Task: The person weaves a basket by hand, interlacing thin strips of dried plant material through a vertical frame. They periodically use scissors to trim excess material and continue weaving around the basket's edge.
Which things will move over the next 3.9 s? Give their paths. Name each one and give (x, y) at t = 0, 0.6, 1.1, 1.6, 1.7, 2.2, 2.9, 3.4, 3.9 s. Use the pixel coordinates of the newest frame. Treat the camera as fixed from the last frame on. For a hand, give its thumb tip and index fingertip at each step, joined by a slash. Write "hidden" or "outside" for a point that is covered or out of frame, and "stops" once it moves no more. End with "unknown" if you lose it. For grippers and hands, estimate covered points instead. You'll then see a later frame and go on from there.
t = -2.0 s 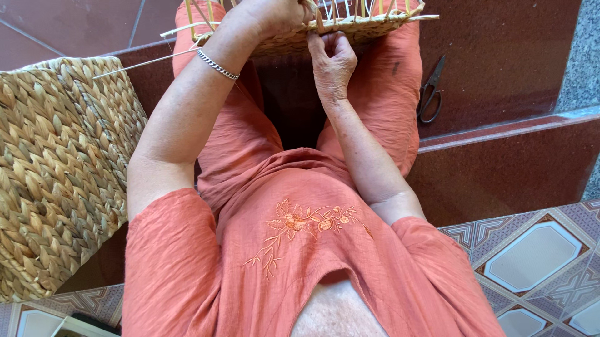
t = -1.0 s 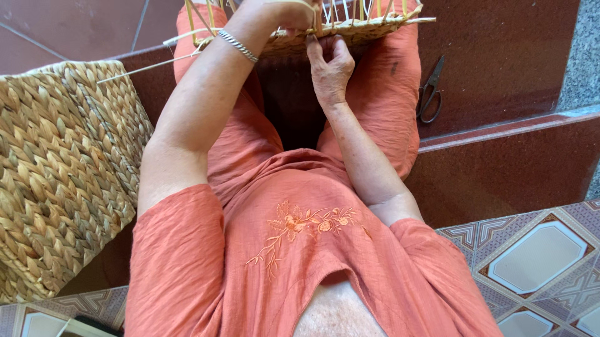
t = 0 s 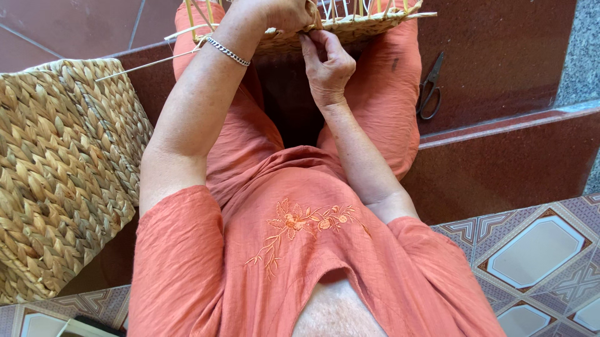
partly woven basket: (323, 22) (322, 23) (319, 22) (318, 28) (320, 28) (311, 26) stops
dried plant strip: (310, 21) (317, 27) (318, 51) (298, 62) (295, 62) (303, 64) (308, 55) stops
left hand: (316, 10)/(311, 17) (320, 11)/(319, 29) (320, 25)/(321, 19) (323, 12)/(319, 9) (322, 10)/(318, 7) (304, 59)/(310, 37) (305, 81)/(313, 64) (311, 90)/(316, 71) (307, 80)/(309, 70)
right hand: (305, 35)/(313, 31) (309, 28)/(314, 35) (318, 73)/(328, 63) (298, 45)/(296, 56) (295, 46)/(291, 56) (311, 54)/(311, 60) (316, 39)/(314, 28) (322, 37)/(324, 38) (315, 29)/(320, 36)

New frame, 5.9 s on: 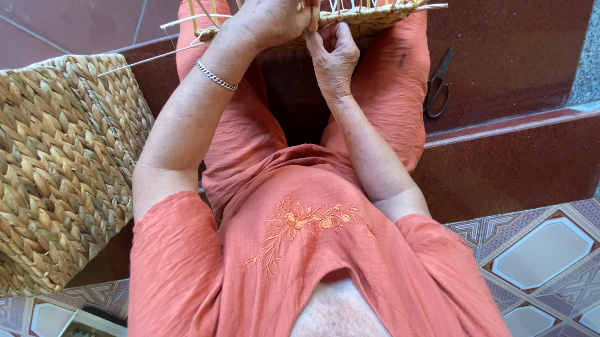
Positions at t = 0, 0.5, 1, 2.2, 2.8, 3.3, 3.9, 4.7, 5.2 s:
partly woven basket: (321, 21) (319, 22) (317, 22) hidden (314, 25) (317, 23) (309, 28) stops
dried plant strip: (315, 17) (315, 16) (319, 19) (298, 42) (303, 35) (318, 27) (302, 34) (309, 36) (314, 42)
black scissors: (438, 82) (438, 82) (438, 82) (438, 82) (438, 82) (444, 71) (436, 79) (378, 65) (364, 45)
right hand: (307, 25)/(319, 36) (309, 26)/(320, 34) (310, 22)/(321, 31) (287, 56)/(293, 56) (339, 61)/(340, 63) (433, 75)/(433, 77) (417, 80)/(443, 76) (384, 77)/(366, 66) (365, 53)/(352, 53)

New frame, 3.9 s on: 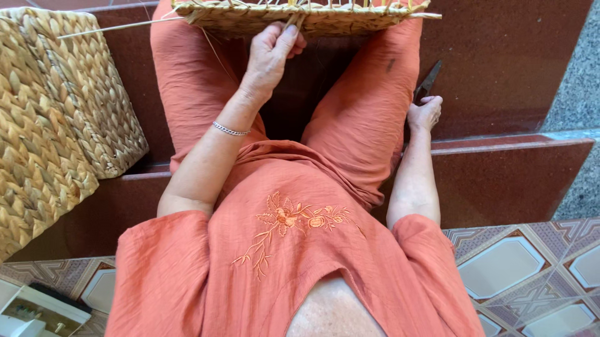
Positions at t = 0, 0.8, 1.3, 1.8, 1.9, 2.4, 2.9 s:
dried plant strip: (295, 22) (302, 25) (307, 32) (304, 34) (304, 33) (300, 48) (335, 64)
black scissors: (425, 88) (368, 67) (356, 44) (350, 48) (349, 49) (338, 61) (425, 84)
left hand: (293, 28)/(300, 38) (300, 32)/(306, 45) (305, 39)/(311, 50) (305, 41)/(309, 53) (304, 41)/(307, 54) (301, 59)/(301, 64) (336, 70)/(332, 77)
right hand: (406, 86)/(432, 86) (373, 80)/(357, 65) (356, 52)/(344, 50) (347, 56)/(336, 53) (346, 56)/(335, 54) (332, 73)/(323, 53) (417, 94)/(408, 64)

